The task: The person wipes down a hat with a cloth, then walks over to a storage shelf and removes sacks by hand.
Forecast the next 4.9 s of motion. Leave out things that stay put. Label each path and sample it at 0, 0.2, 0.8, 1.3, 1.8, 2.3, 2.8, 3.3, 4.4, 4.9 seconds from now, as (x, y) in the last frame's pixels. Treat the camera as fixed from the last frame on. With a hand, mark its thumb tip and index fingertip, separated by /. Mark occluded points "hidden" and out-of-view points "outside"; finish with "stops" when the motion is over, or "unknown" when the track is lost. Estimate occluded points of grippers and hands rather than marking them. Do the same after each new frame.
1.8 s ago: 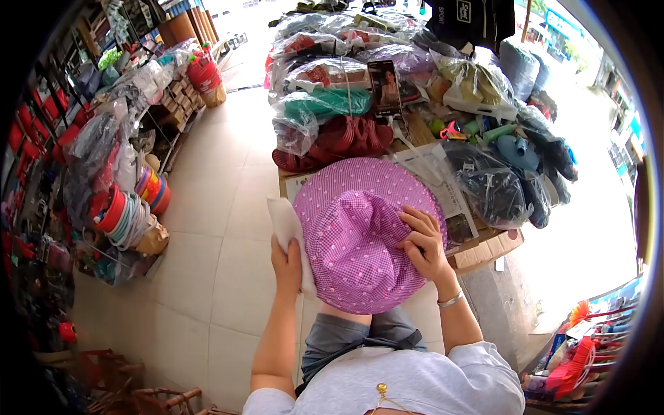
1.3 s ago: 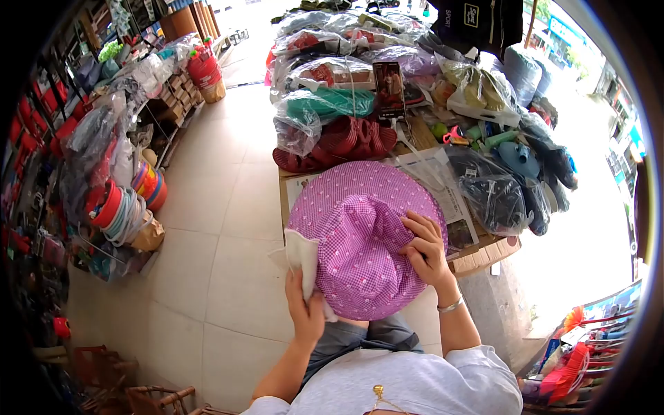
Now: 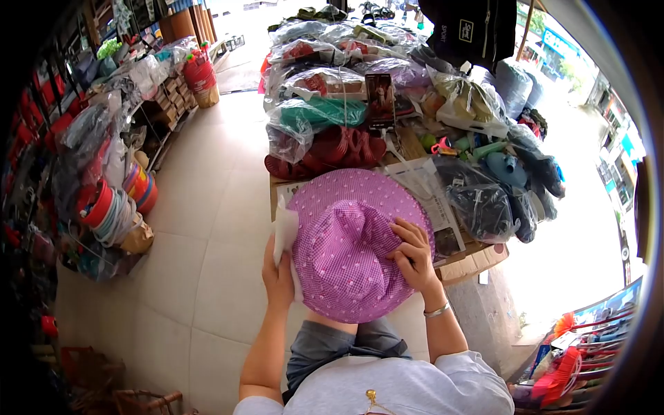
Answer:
white cloth: (285, 237) (305, 289) (285, 236) (300, 251) (310, 279) (282, 235) (304, 259) (307, 275) (276, 241) (309, 264)
left hand: (284, 256)/(278, 239) (311, 306)/(300, 283) (288, 254)/(283, 236) (299, 264)/(289, 241) (314, 298)/(304, 275) (284, 246)/(279, 232) (305, 274)/(296, 252) (321, 302)/(307, 278) (280, 251)/(272, 237) (308, 280)/(301, 261)

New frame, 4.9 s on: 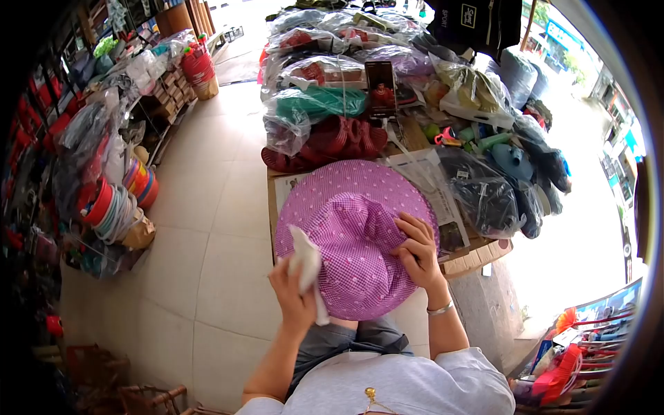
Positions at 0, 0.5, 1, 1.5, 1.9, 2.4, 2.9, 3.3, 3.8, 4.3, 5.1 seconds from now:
white cloth: (307, 261) (322, 278) (286, 244) (279, 245) (317, 274) (328, 283) (284, 252) (284, 244) (307, 247) (331, 260) (331, 253)
left hand: (306, 278)/(299, 259) (321, 294)/(315, 273) (291, 264)/(283, 245) (285, 262)/(276, 245) (317, 291)/(310, 272) (315, 295)/(308, 277) (289, 269)/(279, 253) (287, 262)/(278, 246) (306, 268)/(303, 249) (318, 281)/(319, 260) (320, 277)/(324, 256)

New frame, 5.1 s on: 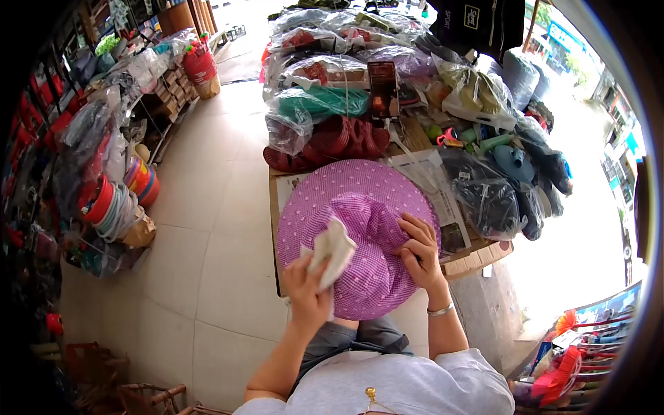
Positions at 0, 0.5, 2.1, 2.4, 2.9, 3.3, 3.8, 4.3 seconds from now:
white cloth: (333, 253) (308, 261) (285, 239) (335, 276) (303, 258) (285, 241) (309, 252) (336, 272)
left hand: (322, 277)/(325, 256) (307, 281)/(303, 263) (289, 257)/(283, 244) (322, 291)/(319, 272) (306, 279)/(298, 261) (288, 258)/(282, 245) (309, 275)/(303, 257) (325, 290)/(321, 271)

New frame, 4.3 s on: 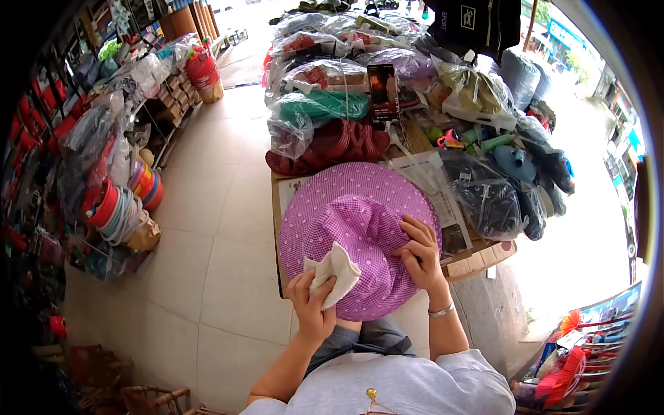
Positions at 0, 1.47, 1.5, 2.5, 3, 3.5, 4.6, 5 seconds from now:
white cloth: (336, 274) (395, 209) (395, 208) (334, 186) (381, 189) (395, 184) (418, 208) (414, 233)
left hand: (326, 292)/(322, 272) (382, 223)/(380, 205) (383, 227)/(383, 208) (393, 258)/(401, 247) (391, 250)/(397, 240) (389, 247)/(389, 243) (390, 251)/(391, 248) (390, 251)/(393, 247)
right hand: (403, 254)/(398, 253) (405, 246)/(401, 230) (405, 240)/(403, 222) (325, 192)/(325, 183) (327, 199)/(328, 188) (368, 179)/(372, 173) (393, 206)/(390, 193) (406, 237)/(404, 222)

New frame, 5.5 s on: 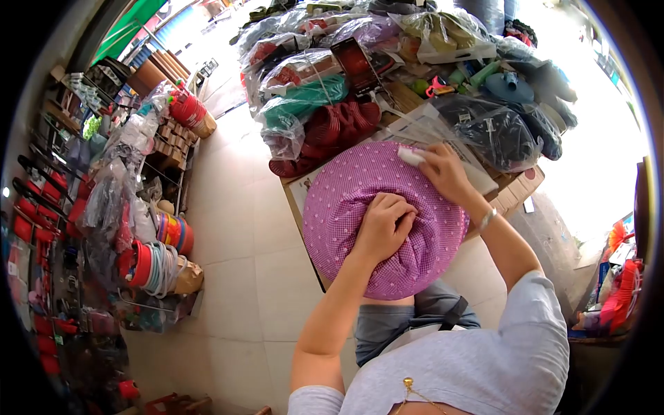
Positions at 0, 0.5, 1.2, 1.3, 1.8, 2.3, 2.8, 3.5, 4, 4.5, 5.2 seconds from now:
white cloth: (431, 164) (437, 168) (431, 175) (428, 185) (437, 182) (434, 204) (410, 189) (386, 208) hidden hidden hidden
purple dotted sun hat: (384, 220) (385, 219) (383, 219) (379, 220) (378, 220) (384, 219) (391, 223) (380, 238) (358, 264) stops
left hand: (410, 216)/(410, 212) (411, 215)/(411, 211) (411, 214)/(412, 210) (410, 215)/(411, 210) (410, 216)/(408, 210) (410, 214)/(411, 210) (396, 272)/(397, 262) (349, 365)/(346, 359) (326, 347)/(311, 340) (297, 357)/(294, 353) outside
right hand: (423, 170)/(417, 157) (432, 175)/(426, 160) (433, 183)/(427, 165) (436, 198)/(429, 180) (444, 195)/(439, 181) (444, 217)/(438, 200) (373, 212)/(360, 191) (378, 227)/(363, 203) (290, 350)/(276, 349) (135, 344)/(136, 352) (307, 266)/(313, 264)

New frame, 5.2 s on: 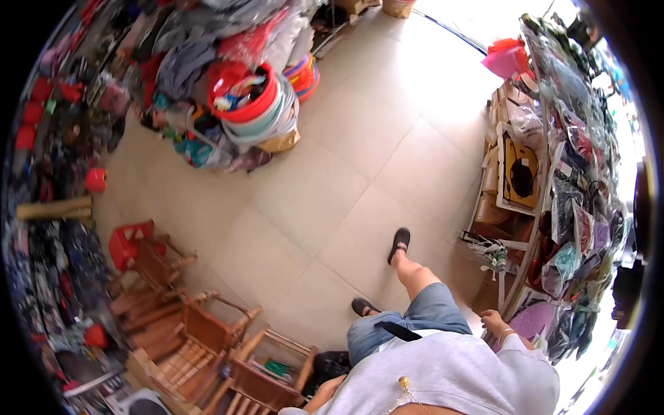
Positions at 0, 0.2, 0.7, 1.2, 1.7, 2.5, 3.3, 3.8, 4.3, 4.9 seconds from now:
gray-green woven sack with frayed end: hidden hidden hidden hidden (296, 7) (326, 32) (370, 71) (371, 70) (372, 60) (361, 41)
gray-green woven sack with blue stripes: hidden hidden hidden hidden hidden hidden (262, 36) (304, 23) (325, 39) (327, 31)
left hand: (331, 381)/(331, 379) (317, 342)/(314, 341) (319, 208)/(316, 213) (308, 28)/(306, 29) (304, 14)/(292, 4) (339, 41)/(333, 42) (265, 30)/(255, 33) (317, 33)/(315, 35) (381, 40)/(382, 46) (306, 13)/(298, 6)
right hand: (480, 319)/(477, 314) (467, 278)/(465, 277) (424, 107)/(422, 109) (398, 55)/(397, 57) (363, 54)/(361, 57) (371, 50)/(368, 55) (388, 66)/(385, 75) (387, 65)/(384, 74) (387, 58)/(381, 65) (358, 40)/(358, 44)

